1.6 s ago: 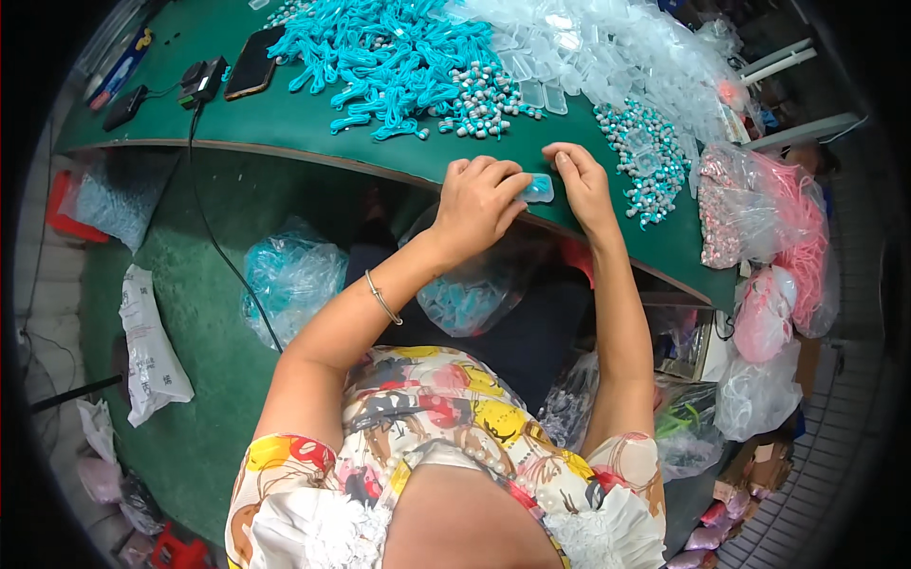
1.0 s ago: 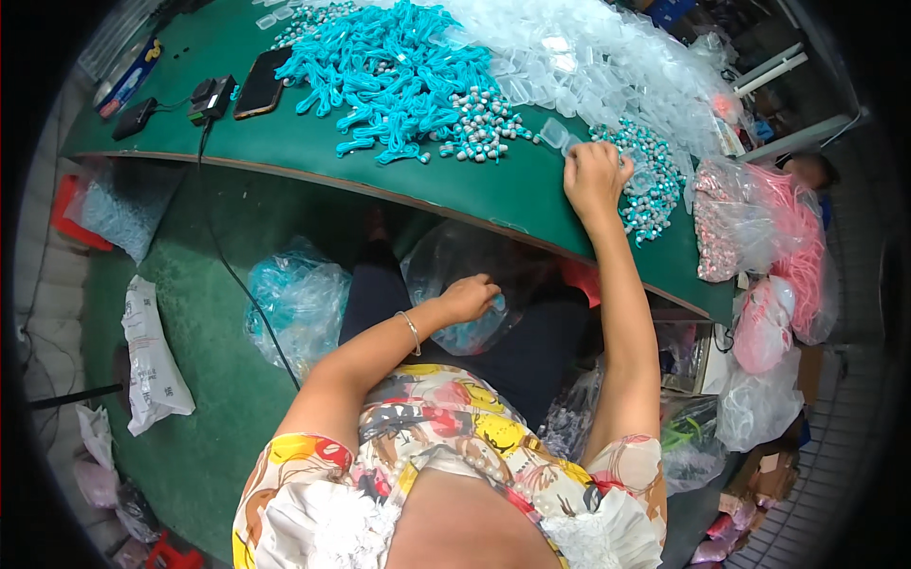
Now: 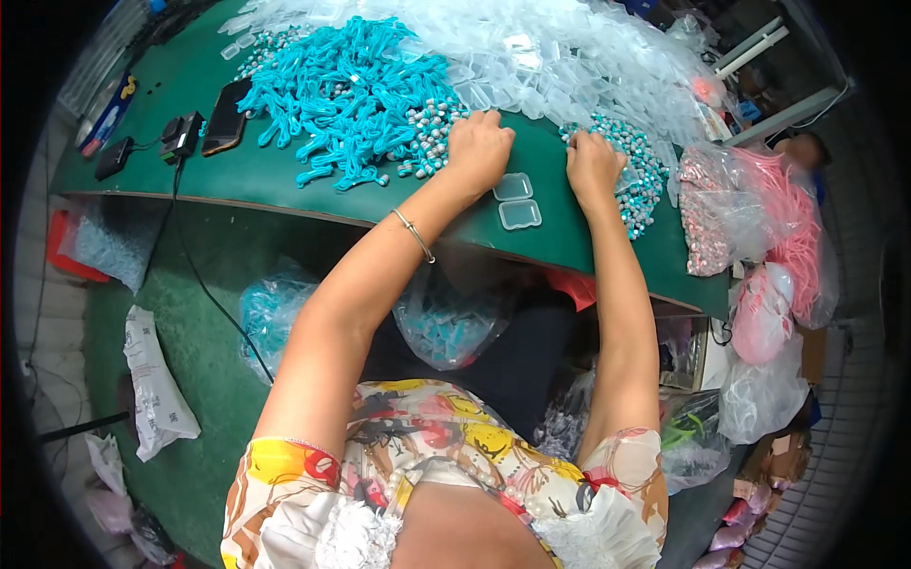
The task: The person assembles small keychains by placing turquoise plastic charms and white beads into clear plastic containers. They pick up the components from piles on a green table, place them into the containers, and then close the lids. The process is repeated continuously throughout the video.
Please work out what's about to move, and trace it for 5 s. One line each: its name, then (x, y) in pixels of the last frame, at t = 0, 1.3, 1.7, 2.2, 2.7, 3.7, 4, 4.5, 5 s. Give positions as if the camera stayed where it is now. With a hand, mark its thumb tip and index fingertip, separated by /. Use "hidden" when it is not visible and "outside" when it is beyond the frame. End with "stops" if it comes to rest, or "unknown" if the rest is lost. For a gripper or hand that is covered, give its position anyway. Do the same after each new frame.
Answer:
clear plastic container: (517, 201) (518, 195) (496, 207) (503, 210) (496, 208) (495, 207) (495, 207) (498, 209) (500, 216)
turquoise cord bundle: hidden hidden hidden hidden (500, 175) (491, 215) (490, 216) stops
left hand: (501, 146)/(500, 140) (513, 220)/(509, 206) (489, 240)/(486, 209) (489, 242)/(485, 214) (488, 240)/(484, 207) (490, 240)/(481, 208) (489, 239)/(481, 205) (488, 239)/(488, 200) (490, 239)/(482, 196)
right hand: (570, 150)/(574, 143) (528, 215)/(534, 214) (487, 163)/(489, 159) (432, 137)/(422, 123) (516, 184)/(513, 173) (510, 217)/(510, 207) (508, 218)/(509, 208) (516, 208)/(513, 196) (512, 199)/(516, 187)

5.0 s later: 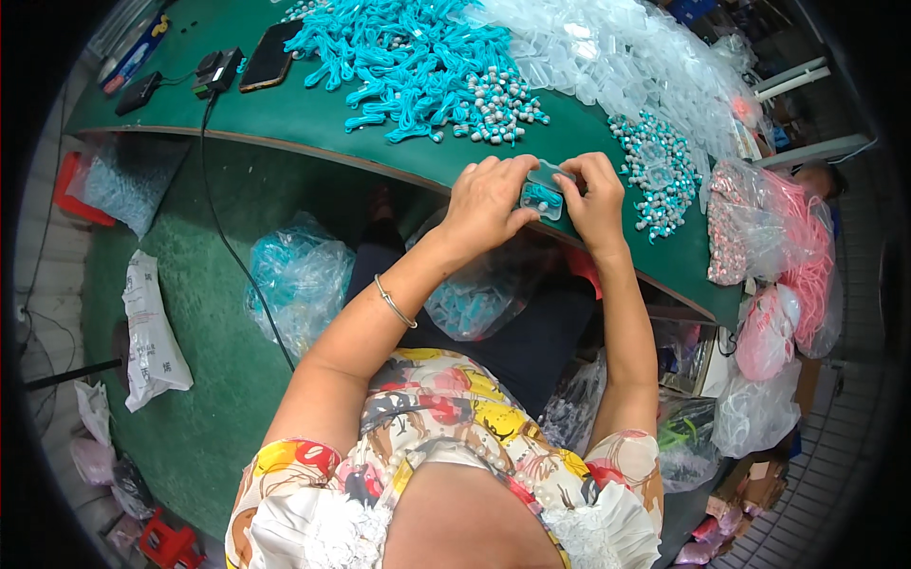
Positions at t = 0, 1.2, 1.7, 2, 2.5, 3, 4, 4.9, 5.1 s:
clear plastic container: (542, 192) (538, 198) (535, 229) (517, 274) hidden hidden hidden hidden hidden
clear plastic container: hidden (558, 158) (558, 158) (556, 157) (563, 166) (550, 180) (545, 185) stops
turquoise cord bundle: (539, 196) (538, 194) (535, 227) (517, 274) hidden hidden hidden hidden hidden
turquoise cord bundle: hidden hidden hidden hidden hidden hidden hidden (511, 53) (540, 70)
left hand: (534, 212)/(534, 169) (514, 219)/(529, 190) (525, 237)/(523, 220) (506, 278)/(507, 262) (518, 174)/(516, 166) (509, 168)/(513, 162) (538, 204)/(538, 199) (534, 216)/(537, 184) (534, 215)/(539, 184)
right hand: (558, 178)/(565, 166) (541, 218)/(551, 195) (539, 238)/(543, 220) (552, 182)/(565, 166) (560, 176)/(573, 183) (626, 166)/(624, 158) (559, 210)/(553, 197) (514, 61)/(511, 51) (547, 74)/(543, 63)

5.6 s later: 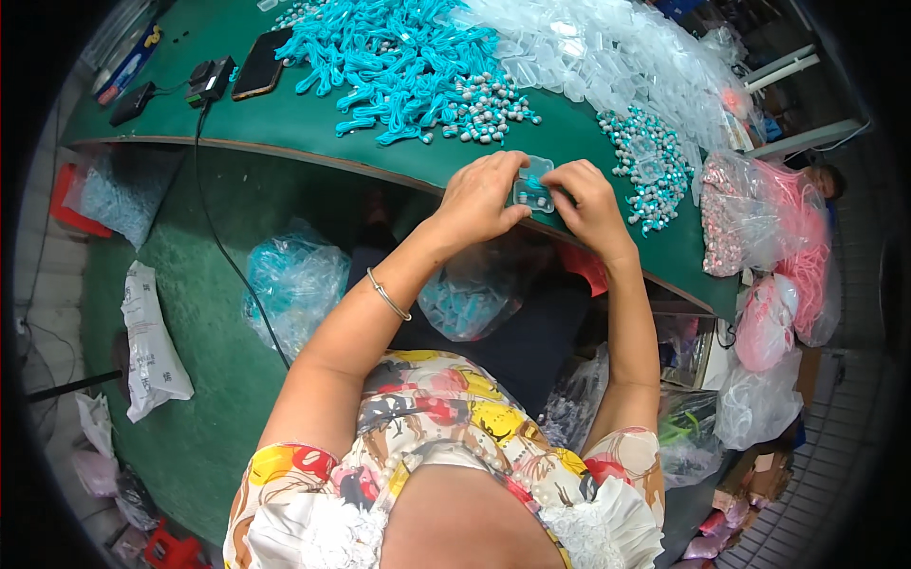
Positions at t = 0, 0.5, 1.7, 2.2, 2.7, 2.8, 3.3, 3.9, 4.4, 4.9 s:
clear plastic container: (534, 184) (535, 185) (538, 191) (534, 197) (549, 267) (535, 279) hidden hidden hidden hidden
clear plastic container: hidden hidden hidden hidden (524, 72) (520, 75) (555, 166) (544, 188) (544, 188) (545, 179)
turquoise cord bundle: (532, 184) (537, 190) (535, 195) (534, 197) (549, 267) (535, 279) hidden hidden hidden hidden
left hand: (526, 209)/(526, 171) (524, 211)/(524, 175) (526, 210)/(533, 163) (524, 202)/(520, 188) (535, 278)/(537, 258) (526, 285)/(528, 268) (497, 157)/(500, 146) (509, 157)/(513, 149) (534, 206)/(532, 196) (542, 200)/(538, 187)
right hand: (554, 190)/(550, 182) (551, 174)/(548, 158) (556, 203)/(565, 173) (538, 204)/(541, 187) (536, 86)/(530, 78) (531, 85)/(523, 77) (574, 190)/(572, 182) (607, 127)/(606, 123) (571, 201)/(567, 195) (566, 198)/(558, 185)

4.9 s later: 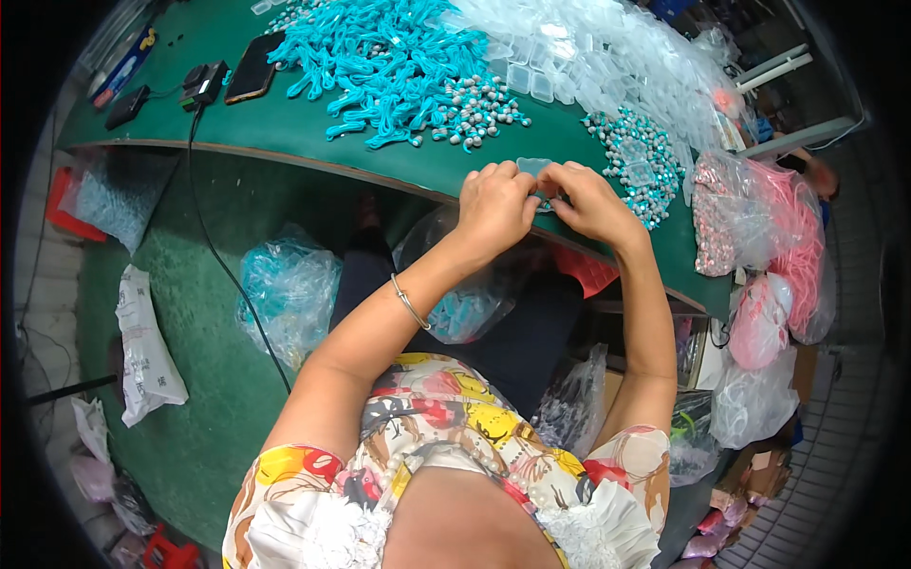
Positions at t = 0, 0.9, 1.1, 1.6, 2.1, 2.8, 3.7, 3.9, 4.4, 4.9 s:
clear plastic container: (535, 181) (530, 185) (521, 183) (529, 183) (524, 180) (530, 189) (529, 197) (528, 197) (526, 203) (514, 271)
turquoise cord bundle: hidden hidden (470, 66) (513, 84) (523, 192) (529, 190) (528, 193) (527, 194) (526, 203) (514, 271)
left hand: (532, 201)/(528, 189) (523, 211)/(519, 186) (522, 212)/(517, 185) (524, 211)/(521, 183) (522, 211)/(517, 183) (523, 211)/(517, 169) (517, 213)/(516, 194) (512, 214)/(514, 189) (516, 207)/(509, 193) (506, 278)/(504, 262)
right hand: (557, 199)/(548, 186) (474, 90)/(477, 80) (462, 74)/(474, 71) (523, 87)/(523, 84) (539, 189)/(540, 184) (545, 179)/(547, 163) (545, 202)/(543, 181) (537, 214)/(541, 187) (528, 211)/(528, 195) (541, 93)/(541, 79)

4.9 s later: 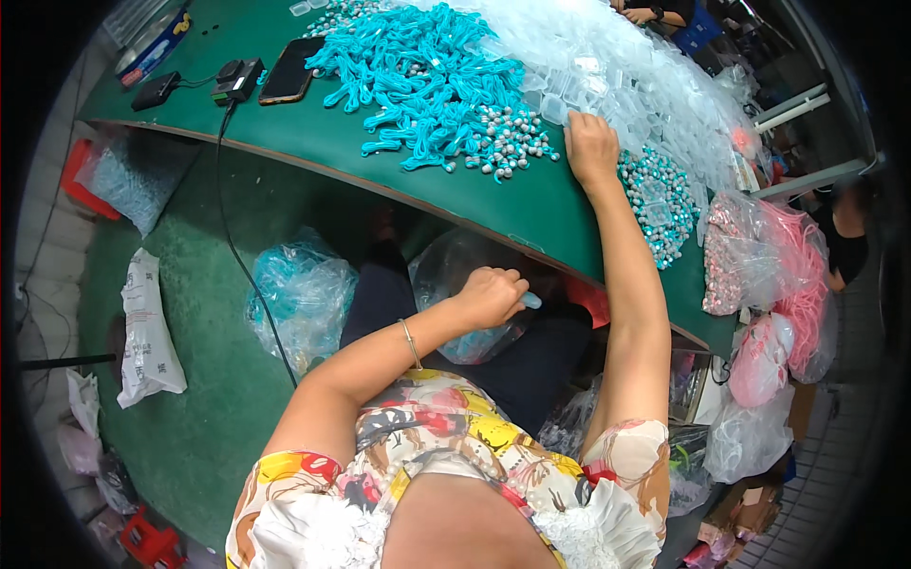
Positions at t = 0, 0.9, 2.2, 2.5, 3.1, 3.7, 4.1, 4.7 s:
clear plastic container: (561, 112) (572, 219) hidden (557, 204) (554, 212) stops
turquoise cord bundle: hidden hidden (424, 162) (421, 155) (556, 186) (562, 216) (560, 220) (552, 219)
left hand: (521, 306)/(521, 290) (499, 195)/(495, 188) (543, 238)/(538, 217) (548, 232)/(544, 207) stops
right hand: (571, 128)/(573, 113) (616, 188)/(620, 178) (532, 180)/(531, 173) (440, 164)/(437, 156) (570, 196)/(566, 185) (572, 214)/(565, 215) (572, 214)/(565, 218) (574, 220)/(569, 209)

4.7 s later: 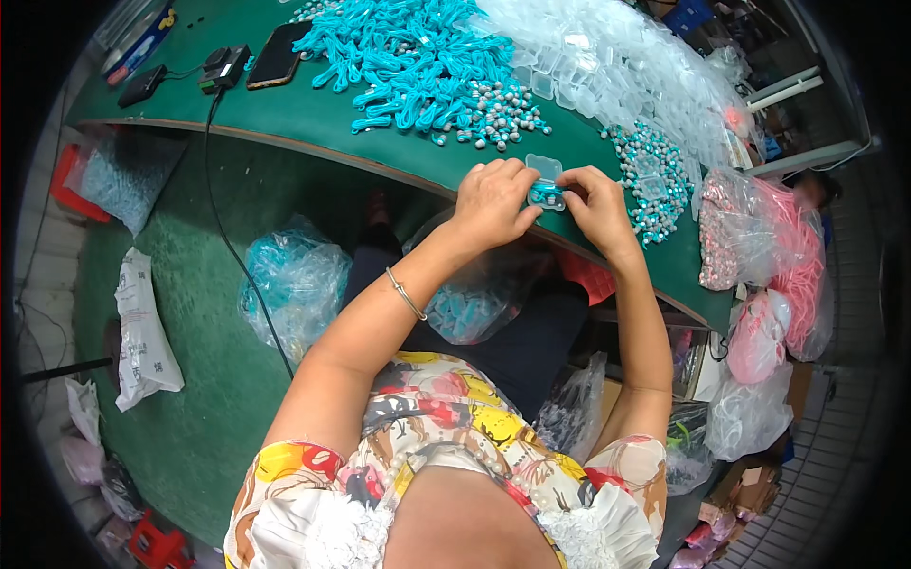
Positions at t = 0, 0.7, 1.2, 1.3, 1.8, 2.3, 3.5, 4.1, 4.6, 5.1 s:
clear plastic container: (544, 182) (544, 183) (553, 195) (554, 195) (556, 254) hidden hidden hidden hidden hidden
clear plastic container: hidden hidden hidden hidden hidden (606, 141) (558, 194) (547, 191) stops
turquoise cord bundle: (545, 191) (546, 192) (552, 194) (553, 193) (556, 254) hidden hidden hidden hidden hidden
turquoise cord bundle: hidden hidden hidden hidden hidden hidden hidden hidden (500, 68) (549, 87)
left hand: (535, 209)/(535, 178) (534, 209)/(534, 178) (541, 201)/(542, 178) (542, 199)/(538, 183) (545, 263)/(536, 249) (480, 153)/(481, 140) (547, 200)/(547, 187) (537, 219)/(539, 184) stops
right hand: (568, 193)/(561, 181) (562, 165)/(557, 151) (556, 208)/(560, 184) (555, 207)/(559, 184) (595, 116)/(600, 110) (617, 139)/(619, 137) (578, 203)/(579, 188) (567, 180)/(564, 173) (494, 77)/(499, 69) (541, 98)/(542, 85)

